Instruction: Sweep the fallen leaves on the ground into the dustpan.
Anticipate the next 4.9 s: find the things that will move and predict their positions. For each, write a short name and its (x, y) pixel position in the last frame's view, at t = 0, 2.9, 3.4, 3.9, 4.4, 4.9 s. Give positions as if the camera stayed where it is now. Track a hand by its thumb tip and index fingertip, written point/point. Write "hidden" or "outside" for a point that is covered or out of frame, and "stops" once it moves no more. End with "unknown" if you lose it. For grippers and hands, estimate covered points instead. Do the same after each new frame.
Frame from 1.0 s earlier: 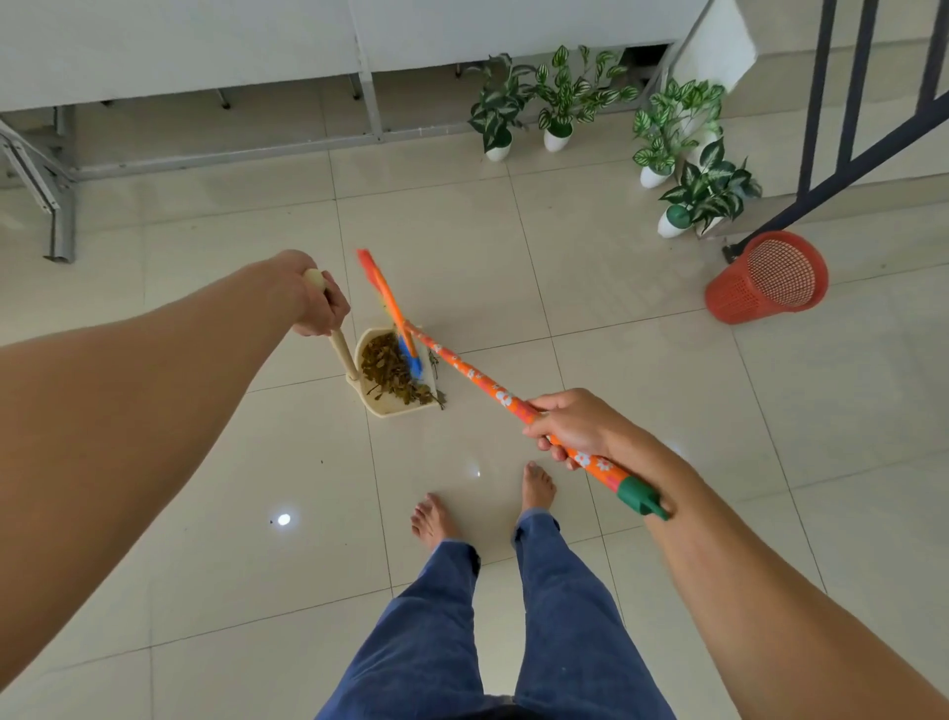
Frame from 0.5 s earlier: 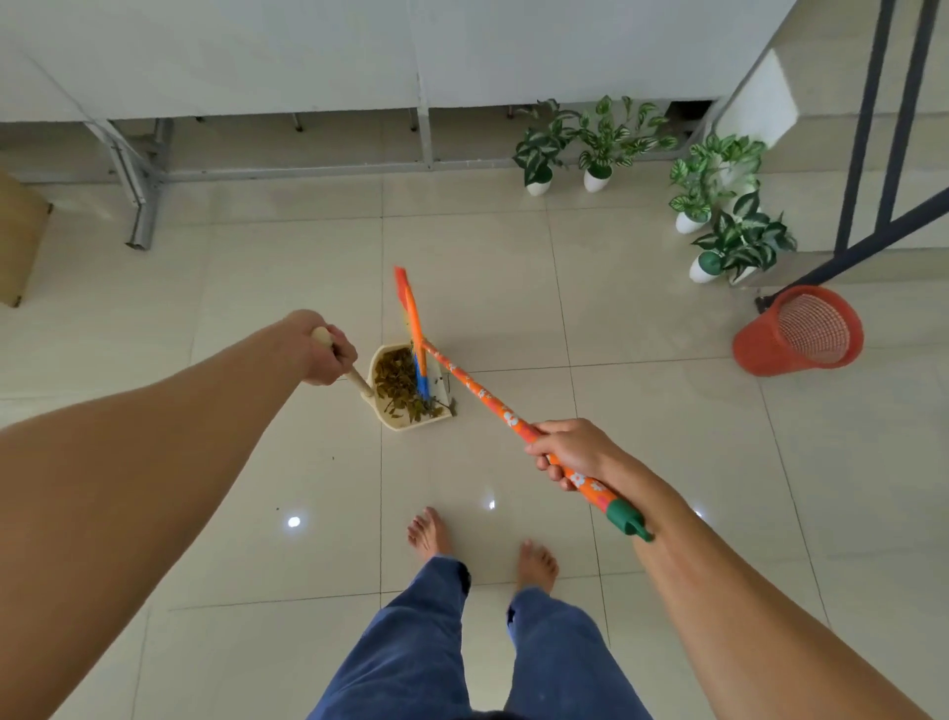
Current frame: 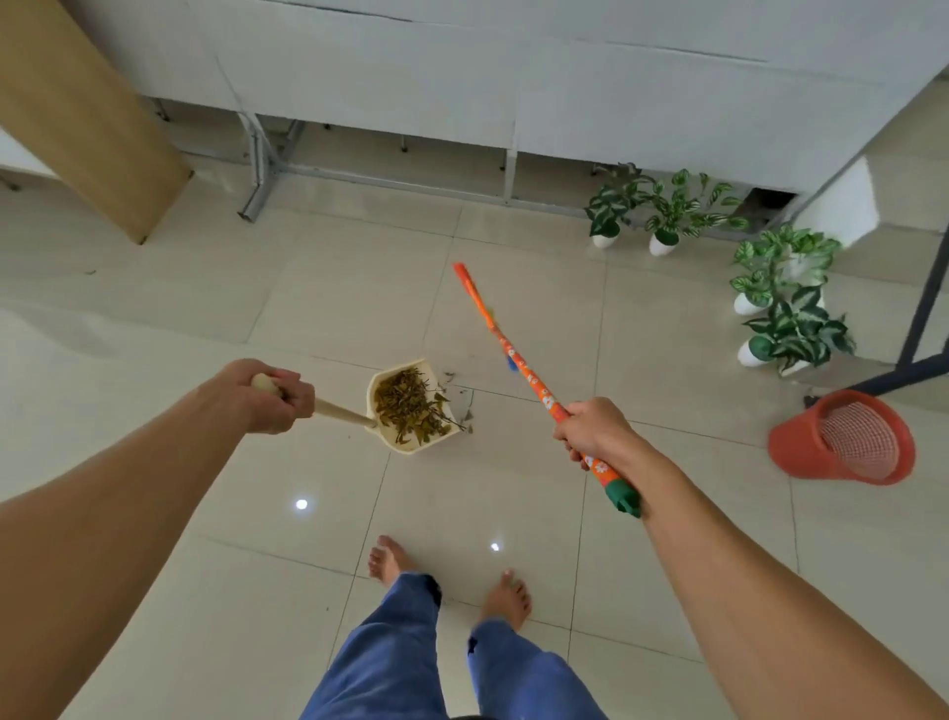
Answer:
orange broom: (523, 368) (515, 423) (568, 463) (428, 451) (387, 476) (397, 474)
pile of dry leaves: hidden hidden (357, 463) (357, 463) (336, 469) (327, 479)
right hand: (561, 435)/(554, 430) (574, 475)/(565, 473) (581, 500)/(583, 500) (487, 505)/(483, 501) (443, 534)/(437, 516) (434, 525)/(433, 521)

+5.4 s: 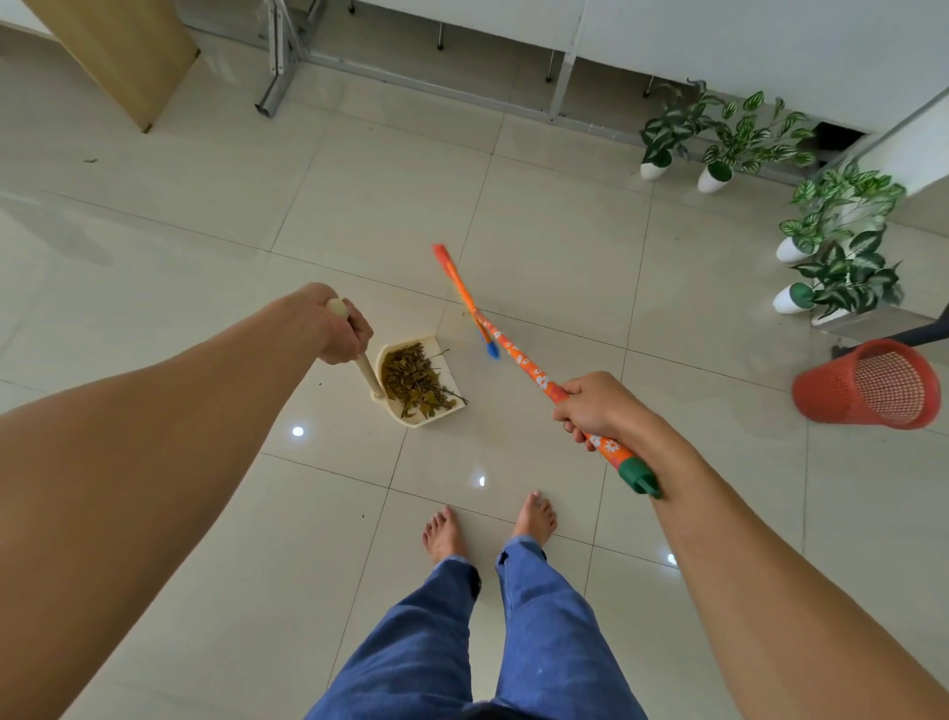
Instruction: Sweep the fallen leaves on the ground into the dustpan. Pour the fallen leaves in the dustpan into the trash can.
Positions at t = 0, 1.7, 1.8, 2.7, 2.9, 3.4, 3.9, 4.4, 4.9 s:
orange broom: (517, 356) (817, 360) (858, 386) outside outside outside outside outside outside
cream long-handled dustpan: (403, 383) hidden (741, 256) outside outside outside outside outside outside
pile of dry leaves: (414, 382) hidden (769, 260) outside outside outside outside outside outside
right hand: (559, 420)/(551, 415) (829, 427)/(817, 428) (863, 452)/(853, 452) outside outside outside outside outside outside

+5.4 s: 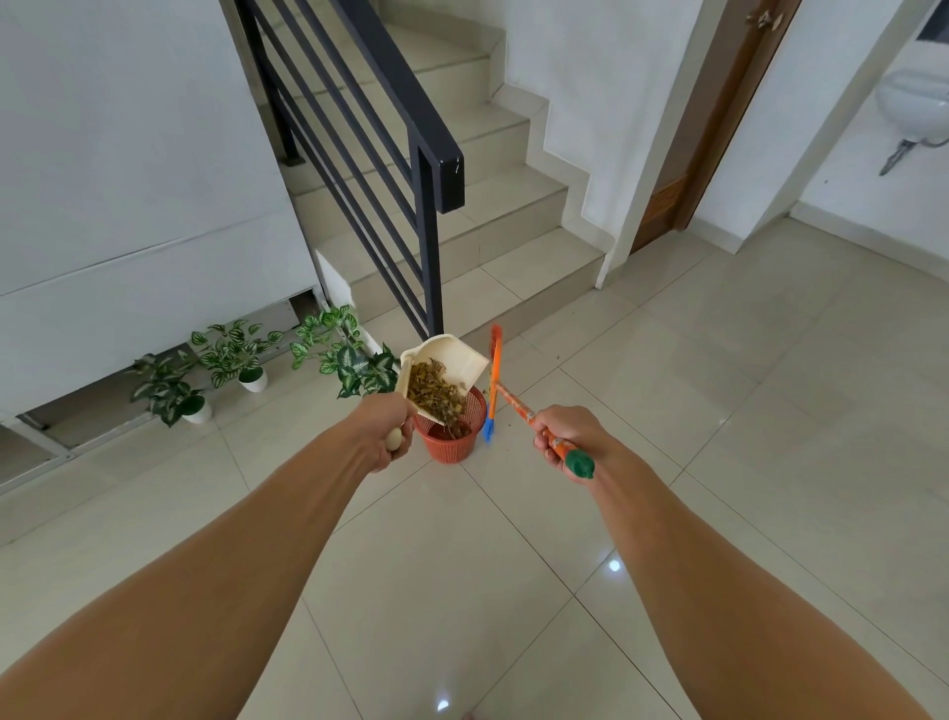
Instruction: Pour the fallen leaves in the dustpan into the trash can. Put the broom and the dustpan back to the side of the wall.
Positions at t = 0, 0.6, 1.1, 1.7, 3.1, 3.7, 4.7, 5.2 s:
orange broom: (516, 404) (514, 406) (513, 406) (516, 419) (322, 544) outside outside outside
cream long-handled dustpan: (434, 376) (429, 376) (430, 373) (429, 382) (201, 567) outside outside outside
pile of dry leaves: (434, 390) (428, 397) (451, 441) (451, 441) hidden hidden hidden hidden
left hand: (411, 418)/(412, 417) (408, 429)/(411, 431) (406, 427)/(408, 429) (387, 412)/(389, 414) (140, 601)/(136, 611) outside outside outside
right hand: (539, 432)/(528, 432) (535, 435)/(525, 431) (537, 434)/(524, 430) (537, 450)/(525, 443) (354, 557)/(343, 545) outside outside outside

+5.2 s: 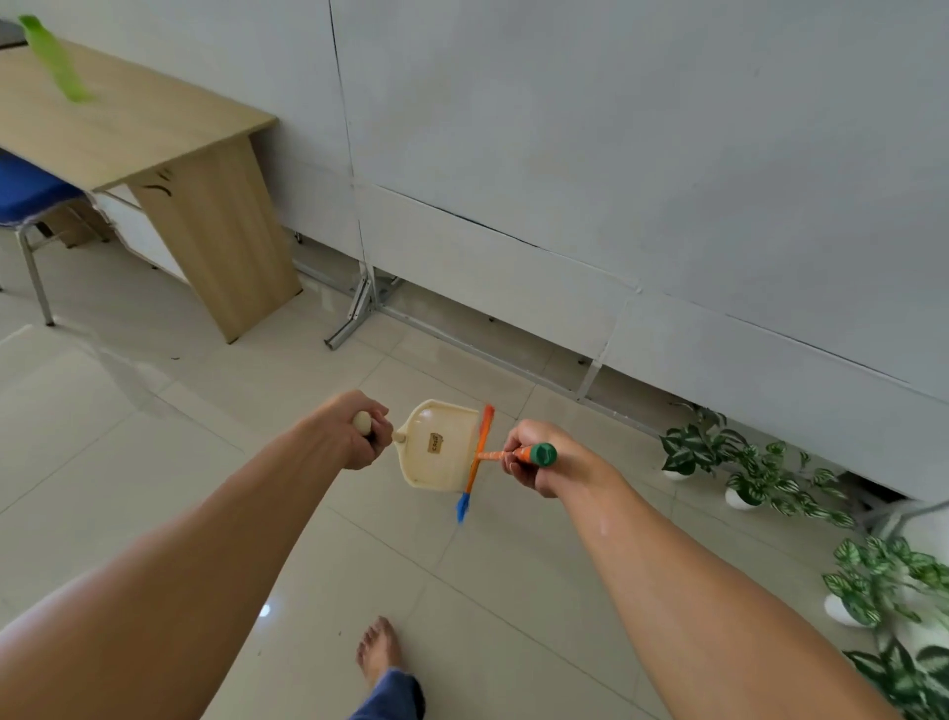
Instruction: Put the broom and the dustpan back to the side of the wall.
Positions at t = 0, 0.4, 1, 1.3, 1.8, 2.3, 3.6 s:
orange broom: (495, 456) (447, 368) (414, 270) (391, 224) (384, 194) (392, 192) (412, 201)
cream long-handled dustpan: (432, 444) (380, 350) (371, 258) (353, 227) (344, 195) (360, 200) (389, 197)
left hand: (390, 421)/(383, 421) (356, 324)/(356, 323) (357, 233)/(354, 226) (352, 204)/(350, 195) (369, 180)/(370, 172) (401, 159)/(401, 158) (422, 147)/(419, 150)
right hand: (517, 456)/(500, 452) (465, 356)/(456, 366) (420, 254)/(415, 257) (406, 193)/(394, 201) (391, 178)/(390, 185) (403, 168)/(406, 177) (425, 169)/(428, 175)

